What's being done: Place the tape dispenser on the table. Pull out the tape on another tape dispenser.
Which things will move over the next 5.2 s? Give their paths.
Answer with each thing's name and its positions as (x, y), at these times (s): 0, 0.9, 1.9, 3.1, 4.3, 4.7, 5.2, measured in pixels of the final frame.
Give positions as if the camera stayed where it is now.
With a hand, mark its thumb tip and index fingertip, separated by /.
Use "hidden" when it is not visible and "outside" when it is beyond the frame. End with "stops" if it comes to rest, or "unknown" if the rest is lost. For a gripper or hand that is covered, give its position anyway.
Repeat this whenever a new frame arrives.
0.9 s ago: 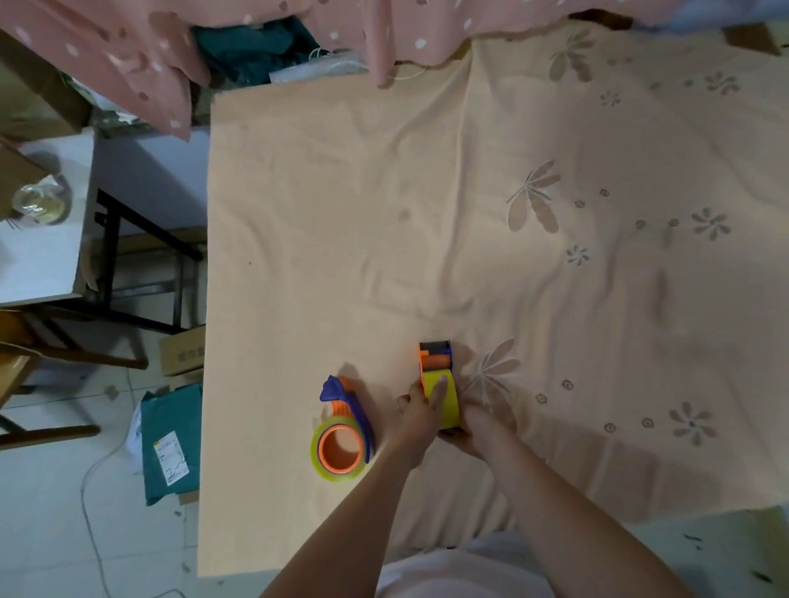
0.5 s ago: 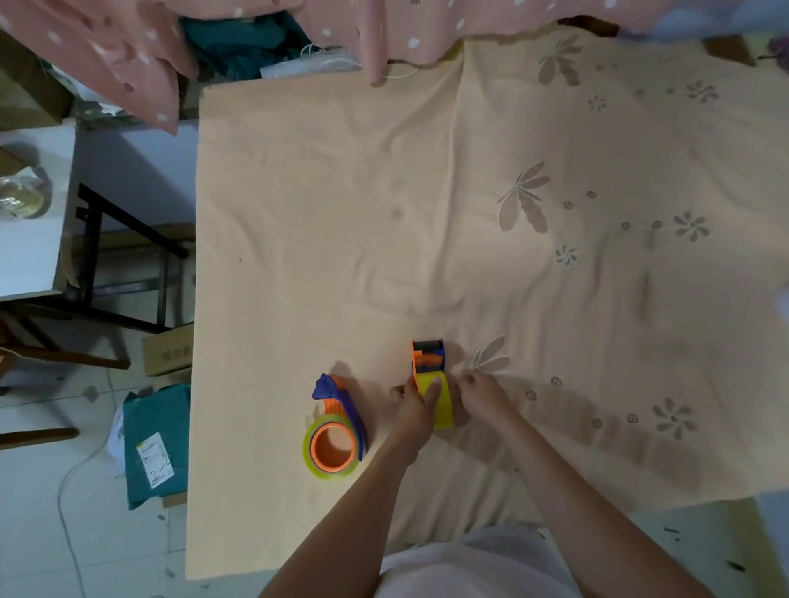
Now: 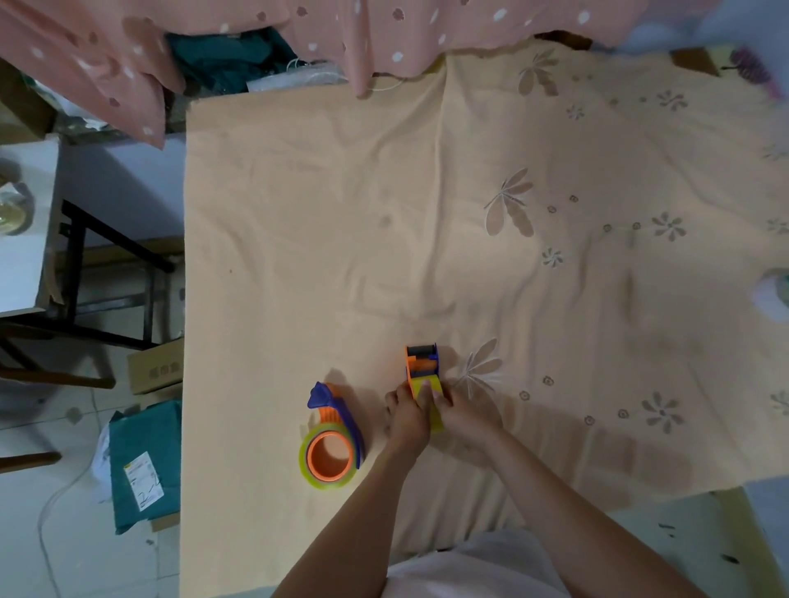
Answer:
orange and blue dispenser with yellow tape: (425, 387) (427, 405) stops
orange and blue dispenser with yellow tape: (330, 439) (327, 441) (350, 398) (361, 385) (394, 394) (399, 386) (397, 405)
left hand: (423, 381)/(412, 386) (299, 454)/(305, 460) (358, 428)/(369, 395) (391, 388)/(356, 347) (413, 425)/(380, 364) (427, 395)/(393, 352) (419, 437)/(409, 368)
right hand: (433, 385)/(426, 385) (333, 439)/(360, 407) (374, 413)/(348, 394) (358, 372)/(362, 371) (415, 302)/(409, 307) (392, 296)/(392, 298) (391, 303)/(396, 299)

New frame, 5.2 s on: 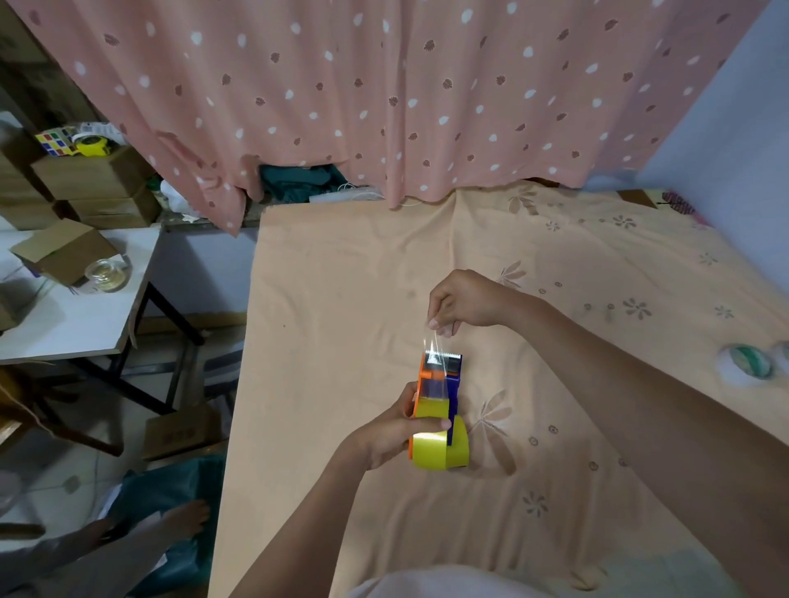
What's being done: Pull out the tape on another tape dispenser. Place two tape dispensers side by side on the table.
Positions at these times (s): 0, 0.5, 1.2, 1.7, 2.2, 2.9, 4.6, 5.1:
orange and blue dispenser with yellow tape: (434, 412) (423, 423) (414, 421) (397, 398) (387, 379) (386, 350) (396, 416) (398, 425)
left hand: (454, 429)/(441, 387) (437, 443)/(435, 401) (414, 445)/(431, 413) (377, 410)/(408, 400) (364, 376)/(414, 373) (358, 336)/(414, 340) (409, 400)/(400, 414) (399, 409)/(386, 426)
right hand: (434, 326)/(437, 324) (456, 338)/(458, 337) (464, 323)/(465, 324) (461, 333)/(460, 321) (455, 313)/(440, 317) (429, 335)/(419, 328) unknown

